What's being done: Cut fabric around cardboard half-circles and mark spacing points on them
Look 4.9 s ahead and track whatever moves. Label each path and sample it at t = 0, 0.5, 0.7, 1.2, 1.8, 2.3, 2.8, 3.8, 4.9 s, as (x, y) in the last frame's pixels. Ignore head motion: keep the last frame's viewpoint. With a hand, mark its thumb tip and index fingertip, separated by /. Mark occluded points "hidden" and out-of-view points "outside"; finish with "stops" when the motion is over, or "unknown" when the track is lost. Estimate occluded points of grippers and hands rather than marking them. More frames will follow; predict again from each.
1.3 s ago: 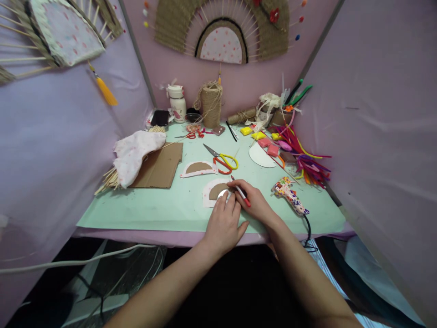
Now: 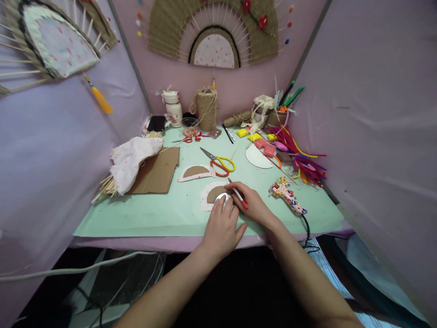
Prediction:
red pen: (238, 195) (238, 194) (238, 194) (239, 195) (239, 195) (239, 195) (239, 195) (239, 195) (236, 183)
right hand: (235, 196)/(226, 188) (235, 196)/(227, 188) (235, 196)/(227, 188) (235, 197)/(227, 188) (234, 196)/(227, 188) (234, 196)/(227, 188) (234, 196)/(227, 188) (234, 196)/(226, 188) (227, 183)/(223, 187)

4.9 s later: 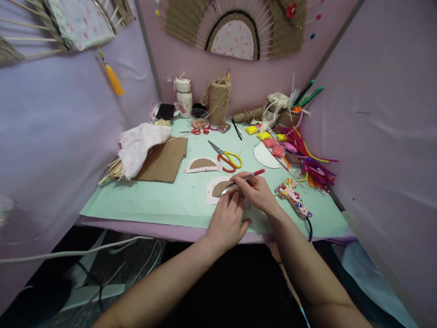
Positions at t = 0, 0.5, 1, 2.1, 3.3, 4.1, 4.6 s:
red pen: (245, 179) (234, 182) (233, 182) (238, 178) (236, 183) (262, 183) (264, 183)
clear plastic protractor: (229, 193) hidden hidden hidden hidden (245, 210) (250, 217)
left hand: (250, 220)/(244, 196) (251, 220)/(243, 197) (251, 220)/(243, 197) (250, 219)/(244, 198) (250, 219)/(243, 197) (246, 219)/(247, 208) (245, 220)/(252, 213)
right hand: (236, 178)/(231, 181) (225, 183)/(226, 193) (224, 183)/(224, 193) (231, 178)/(232, 186) (226, 183)/(227, 191) (254, 178)/(248, 176) (255, 179)/(247, 177)

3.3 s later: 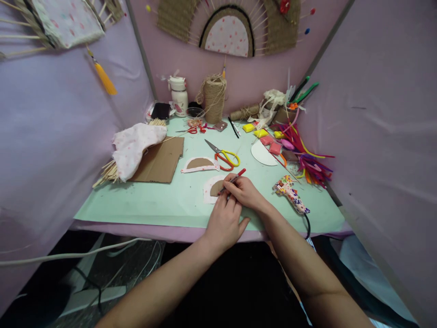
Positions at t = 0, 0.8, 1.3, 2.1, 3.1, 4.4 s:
red pen: (233, 181) (259, 181) (261, 181) (255, 194) (247, 195) (240, 199)
clear plastic protractor: hidden (243, 208) (248, 215) (205, 187) stops
left hand: (248, 217)/(241, 196) (245, 217)/(245, 206) (244, 218)/(250, 212) (202, 178)/(202, 186) stops
right hand: (223, 182)/(224, 190) (251, 176)/(245, 174) (252, 177)/(244, 175) (245, 188)/(241, 187) (239, 189)/(232, 190) (231, 196)/(224, 194)

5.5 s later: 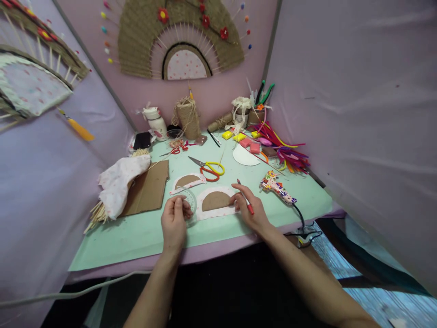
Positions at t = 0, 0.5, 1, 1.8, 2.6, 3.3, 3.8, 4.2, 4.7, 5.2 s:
red pen: (246, 198) (243, 198) (247, 215) (238, 232) (233, 234) (243, 230) (242, 230) (243, 229) (251, 220) (235, 187)
clear plastic protractor: (186, 201) (177, 206) (228, 224) (223, 214) (222, 209) (223, 214) stops
left hand: (181, 197)/(185, 199) (174, 198)/(175, 196) (220, 232)/(230, 231) (212, 215)/(222, 207) (216, 214)/(223, 210) (218, 213)/(225, 204) stops
right hand: (237, 194)/(231, 187) (236, 194)/(231, 191) (233, 220)/(230, 208) (230, 228)/(223, 228) (220, 229)/(219, 226) (231, 228)/(231, 225) (232, 228)/(231, 225) (232, 227)/(232, 224) (243, 216)/(234, 206) (226, 185)/(226, 190)

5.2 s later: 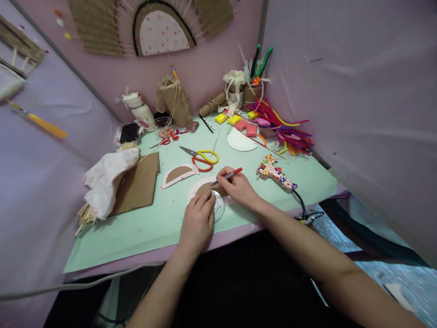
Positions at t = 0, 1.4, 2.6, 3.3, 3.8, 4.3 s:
red pen: (227, 177) (239, 178) (239, 212) (232, 214) stops
clear plastic protractor: (216, 205) (216, 202) (215, 202) (213, 197) stops
left hand: (213, 205)/(218, 197) (203, 202)/(209, 199) (215, 193)/(219, 192) (215, 202)/(209, 186) (211, 204)/(207, 189) (213, 203)/(208, 190)
right hand: (218, 176)/(218, 181) (228, 175)/(221, 173) (228, 210)/(226, 212) (222, 214)/(221, 211) (217, 219)/(217, 213) (218, 219)/(218, 212)

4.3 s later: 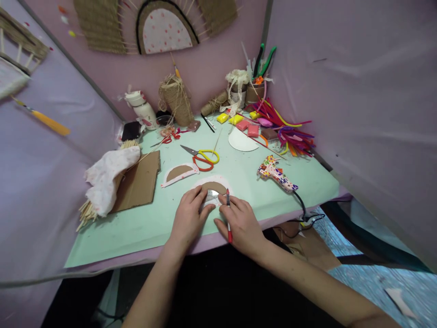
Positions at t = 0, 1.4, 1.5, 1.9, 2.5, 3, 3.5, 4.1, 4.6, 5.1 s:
red pen: (229, 216) (237, 219) (237, 219) (235, 216) (232, 215) (232, 215) (233, 212) stops
right hand: (218, 219)/(218, 212) (228, 216)/(222, 211) (228, 215)/(222, 212) (226, 215)/(223, 214) (224, 214)/(221, 210) (224, 214)/(221, 211) (223, 211)/(220, 206) (226, 206)/(221, 201) (228, 206)/(220, 196) (227, 207)/(219, 196)

